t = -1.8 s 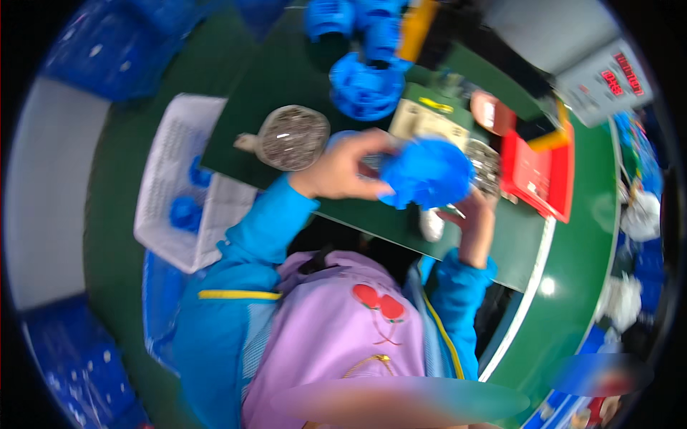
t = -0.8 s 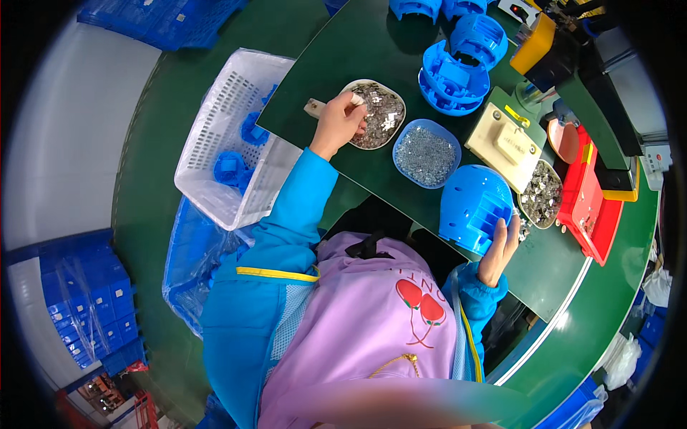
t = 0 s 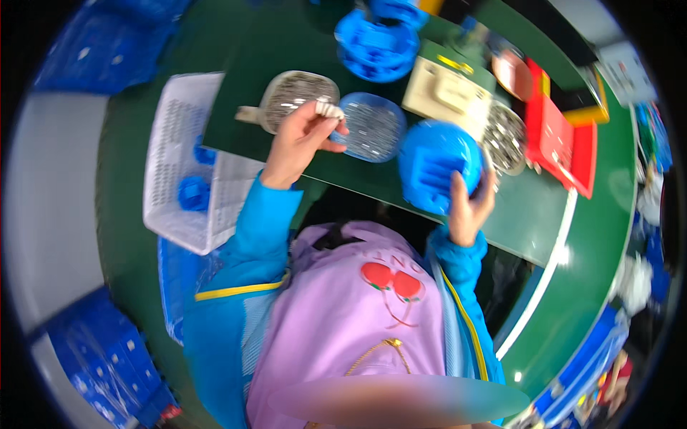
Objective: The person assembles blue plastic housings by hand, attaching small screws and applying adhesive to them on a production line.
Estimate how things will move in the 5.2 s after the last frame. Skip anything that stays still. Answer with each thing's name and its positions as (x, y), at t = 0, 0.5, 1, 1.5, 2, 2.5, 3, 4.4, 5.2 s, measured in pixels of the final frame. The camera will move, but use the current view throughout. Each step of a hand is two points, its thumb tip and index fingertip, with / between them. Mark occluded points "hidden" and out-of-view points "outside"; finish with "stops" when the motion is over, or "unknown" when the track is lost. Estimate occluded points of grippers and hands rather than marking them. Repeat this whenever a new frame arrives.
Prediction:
blue plastic housing: (440, 166) (469, 165) (470, 172) (422, 168) (421, 175) (419, 175) (416, 177) (425, 181) (428, 176)
left hand: (334, 119)/(342, 111) (420, 173)/(415, 152) (429, 182)/(421, 123) (395, 170)/(395, 139) (397, 178)/(393, 145) (395, 180)/(392, 146) (396, 183)/(390, 150) (413, 198)/(396, 151) (422, 198)/(399, 146)
right hand: (452, 172)/(482, 149) (463, 179)/(515, 166) (465, 190)/(515, 174) (484, 192)/(491, 187) (484, 188)/(483, 189) (479, 189)/(482, 190) (481, 193)/(486, 194) (471, 200)/(481, 197) (443, 203)/(456, 191)

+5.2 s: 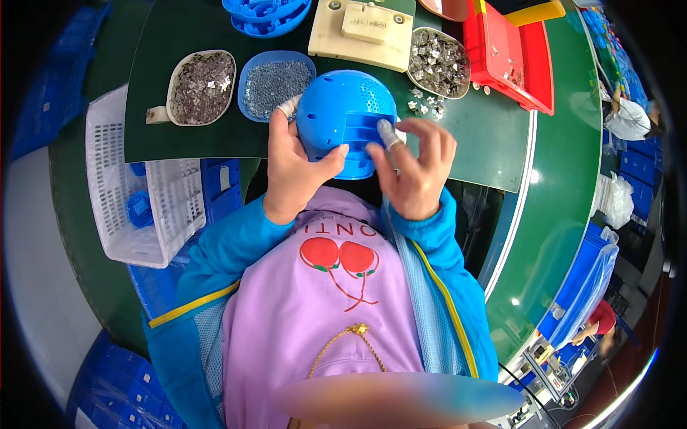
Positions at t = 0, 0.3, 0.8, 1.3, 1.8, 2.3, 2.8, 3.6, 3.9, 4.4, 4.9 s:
blue plastic housing: (347, 122) (336, 110) outside outside stops
blue plastic housing: (266, 8) (266, 8) (266, 8) (266, 8) (325, 119) (365, 140) (361, 138) (339, 136) (337, 138) (338, 144) (344, 139)
left hand: (349, 149)/(309, 97) (321, 127)/(297, 85) outside/(194, 5) outside (284, 118)/(279, 103) (265, 61)/(263, 52) (259, 57)/(259, 55) (343, 106)/(339, 96) (345, 101)/(341, 79) (346, 114)/(348, 95) (345, 110)/(347, 92)
right hand: (376, 148)/(388, 131) (428, 186)/(463, 130) (435, 146)/(444, 123) (363, 128)/(369, 105) (360, 127)/(359, 101) (399, 150)/(393, 131) (395, 147)/(390, 127) (358, 152)/(370, 134) (359, 156)/(370, 133) (366, 157)/(372, 133) (377, 148)/(374, 130)

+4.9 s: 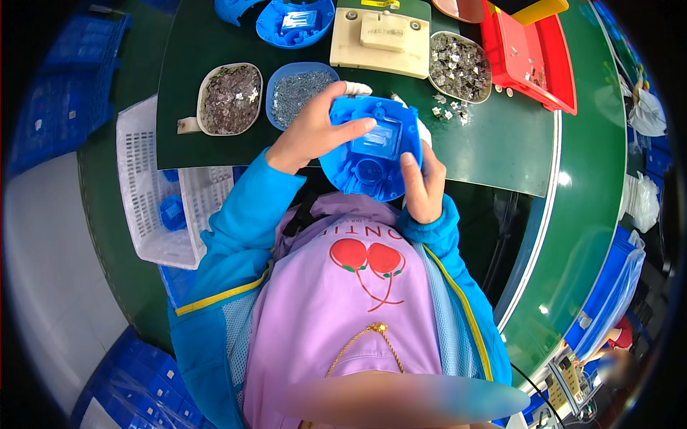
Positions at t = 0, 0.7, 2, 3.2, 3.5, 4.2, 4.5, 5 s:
blue plastic housing: (370, 147) (387, 31) (385, 27) (380, 121) (368, 131) (370, 136) (357, 121) (358, 125)
left hand: (370, 119)/(372, 101) outside/(357, 13) outside (262, 104)/(250, 84) (244, 100)/(239, 94) (242, 95)/(237, 93) (243, 90)/(243, 88) (236, 94)/(235, 91)
right hand: (402, 155)/(400, 138) (436, 19)/(424, 30) (532, 12)/(554, 10) (420, 113)/(418, 100) (407, 121)/(411, 102) (406, 128)/(412, 104) (395, 117)/(412, 85) (391, 121)/(412, 90)

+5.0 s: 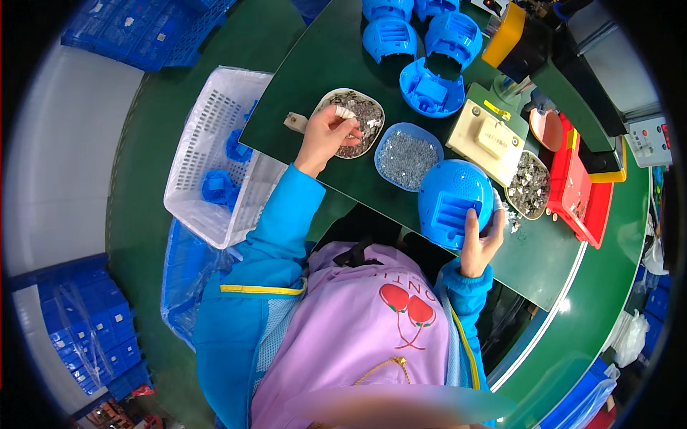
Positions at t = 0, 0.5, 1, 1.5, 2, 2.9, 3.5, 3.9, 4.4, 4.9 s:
blue plastic housing: (455, 204) (477, 202) (507, 213) (463, 207) (469, 215) (473, 216) (431, 86) (393, 29) (397, 39) (397, 39)
blue plastic housing: (432, 89) (432, 89) (432, 89) (432, 89) (432, 89) (432, 89) (432, 89) (432, 89) (432, 89) (434, 199)
left hand: (353, 120)/(353, 117) (416, 174)/(422, 169) (456, 212)/(450, 209) (433, 205)/(435, 167) (446, 224)/(440, 177) (459, 240)/(449, 183) (415, 70)/(416, 68) (375, 16)/(376, 15) (406, 66)/(387, 56) (399, 178)/(405, 161)
right hand: (470, 209)/(493, 191) (478, 208)/(512, 195) (484, 222)/(537, 224) (462, 236)/(494, 213) (515, 230)/(518, 231) (482, 233)/(492, 229) (476, 260)/(493, 227) (466, 248)/(470, 220) (462, 238)/(464, 216) (454, 222)/(465, 194)

